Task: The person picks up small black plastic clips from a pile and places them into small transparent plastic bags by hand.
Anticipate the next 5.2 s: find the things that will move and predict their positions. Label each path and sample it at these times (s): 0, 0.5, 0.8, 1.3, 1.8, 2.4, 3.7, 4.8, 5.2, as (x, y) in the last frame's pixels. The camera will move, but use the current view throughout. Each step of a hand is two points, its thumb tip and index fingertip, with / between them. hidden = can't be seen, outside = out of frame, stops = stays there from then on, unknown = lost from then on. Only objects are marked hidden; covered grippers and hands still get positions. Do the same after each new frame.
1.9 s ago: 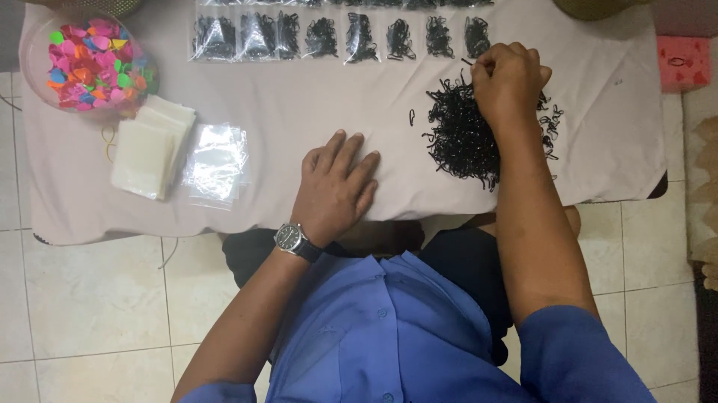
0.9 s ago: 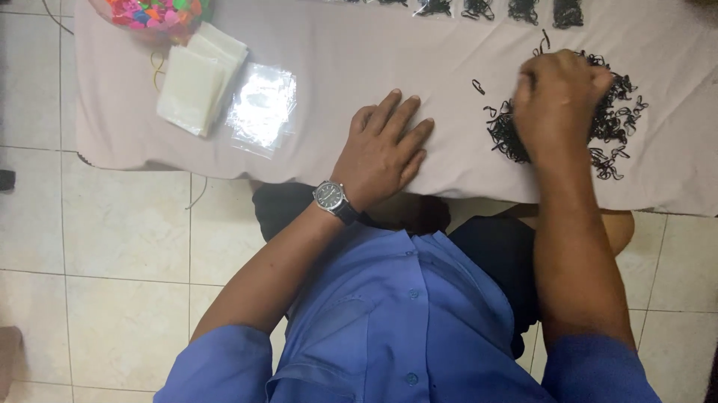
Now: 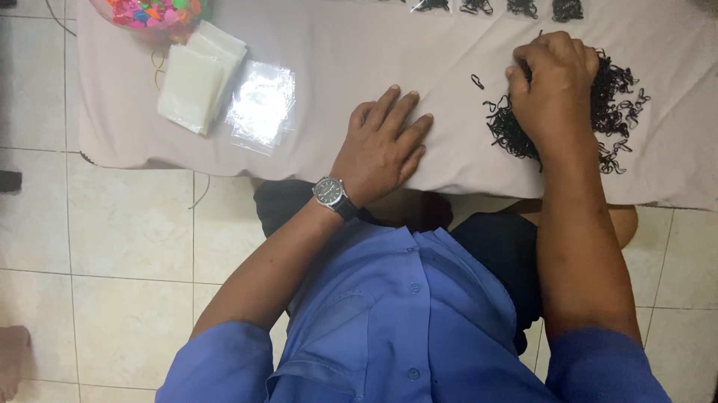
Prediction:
small clear plastic bag: hidden hidden hidden (267, 84) (267, 87) (336, 104) (445, 104) stops
left hand: (423, 146)/(428, 119) (423, 148)/(429, 118) (422, 147)/(428, 120) (291, 114)/(287, 92) (277, 111)/(281, 89) (334, 99)/(344, 88) (436, 96)/(447, 88) stops
right hand: (514, 70)/(517, 60) (558, 89)/(574, 66) (553, 95)/(557, 78) (548, 90)/(558, 71) (448, 122)/(448, 103) (506, 69)/(523, 51) (531, 306)/(530, 311) outside outside

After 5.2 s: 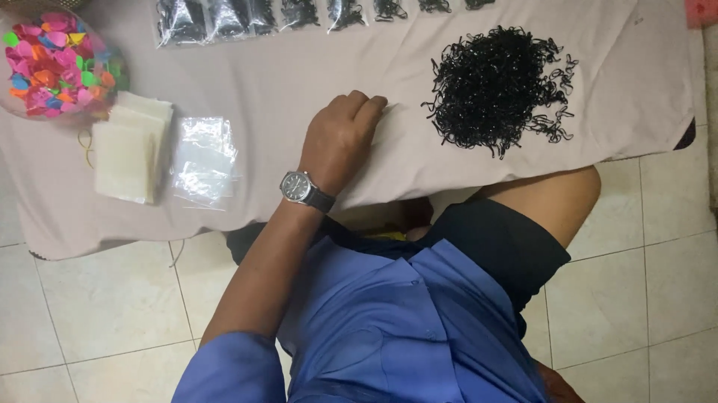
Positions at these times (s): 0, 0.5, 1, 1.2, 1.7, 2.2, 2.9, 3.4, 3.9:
small clear plastic bag: (379, 119) (375, 117) (378, 115) (376, 114) (406, 130) (411, 122) (418, 114) (383, 93) (386, 85)
left hand: (372, 109)/(378, 104) (374, 110)/(377, 105) (374, 109)/(375, 106) (371, 110)/(374, 104) (395, 114)/(395, 117) (398, 107)/(396, 119) (418, 144)/(415, 79) (394, 103)/(385, 52) (401, 96)/(387, 42)

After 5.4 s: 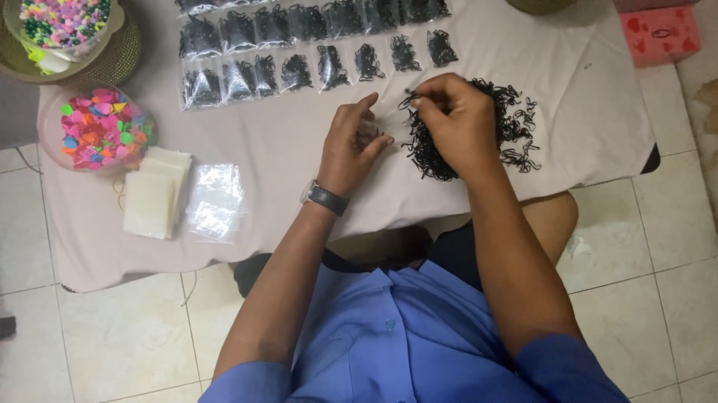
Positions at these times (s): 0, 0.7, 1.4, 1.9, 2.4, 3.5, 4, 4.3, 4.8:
bunch of small black clips: (408, 100) (393, 115) (383, 119) (377, 127) stops
right hand: (417, 101)/(416, 95) (403, 110)/(389, 108) (398, 104)/(385, 92) (396, 104)/(386, 83) (397, 99)/(385, 69) (400, 100)/(397, 95) (413, 126)/(410, 114) (423, 102)/(424, 92) (425, 126)/(429, 113)

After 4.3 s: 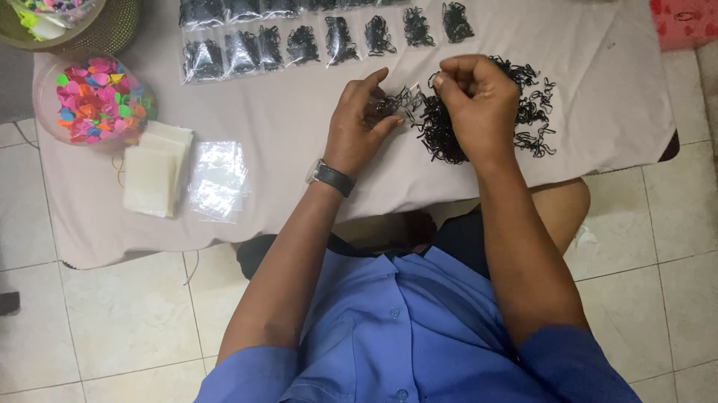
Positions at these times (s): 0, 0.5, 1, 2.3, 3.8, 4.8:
right hand: (438, 77)/(440, 66) (438, 104)/(443, 91) (437, 78)/(436, 76) (533, 93)/(542, 77) (410, 70)/(409, 67) (424, 79)/(430, 69)

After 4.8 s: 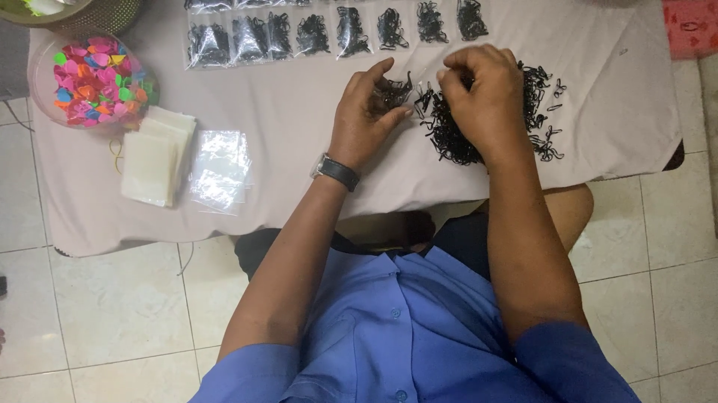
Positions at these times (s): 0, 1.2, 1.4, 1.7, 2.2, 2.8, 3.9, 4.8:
right hand: (438, 76)/(445, 66) (444, 59)/(438, 40) (459, 67)/(459, 52) (452, 95)/(450, 82) (433, 67)/(431, 63) (435, 57)/(431, 47) (428, 68)/(431, 49) (419, 81)/(420, 56)

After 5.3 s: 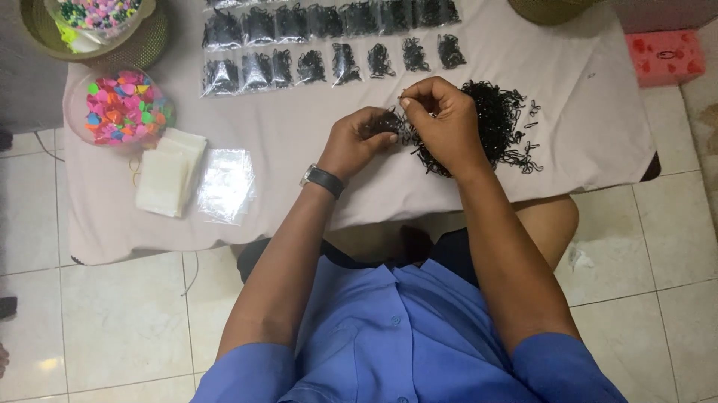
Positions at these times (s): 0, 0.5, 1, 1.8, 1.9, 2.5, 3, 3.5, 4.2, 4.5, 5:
small clear plastic bag: (393, 123) (395, 121) (396, 123) (394, 119) (390, 116) (389, 122) (382, 120) (382, 120) (371, 116) (369, 113) (337, 98)
bunch of small black clips: (389, 123) (391, 120) (392, 123) (391, 118) (384, 115) (385, 122) (379, 121) (379, 119) (372, 115) (370, 112) (338, 98)
left hand: (394, 137)/(392, 112) (391, 131)/(389, 124) (395, 138)/(393, 120) (391, 130)/(388, 116) (390, 130)/(384, 111) (391, 137)/(388, 115) (388, 135)/(387, 113) (388, 135)/(386, 114) (375, 116)/(373, 112) (374, 116)/(370, 111) (337, 94)/(330, 87)
right hand: (406, 103)/(404, 95) (416, 139)/(414, 124) (419, 108)/(418, 100) (418, 120)/(420, 109) (412, 149)/(420, 134) (426, 101)/(433, 91) (418, 92)/(407, 82) (417, 101)/(408, 79) (391, 161)/(395, 139) (391, 161)/(393, 142) (390, 162)/(391, 147)

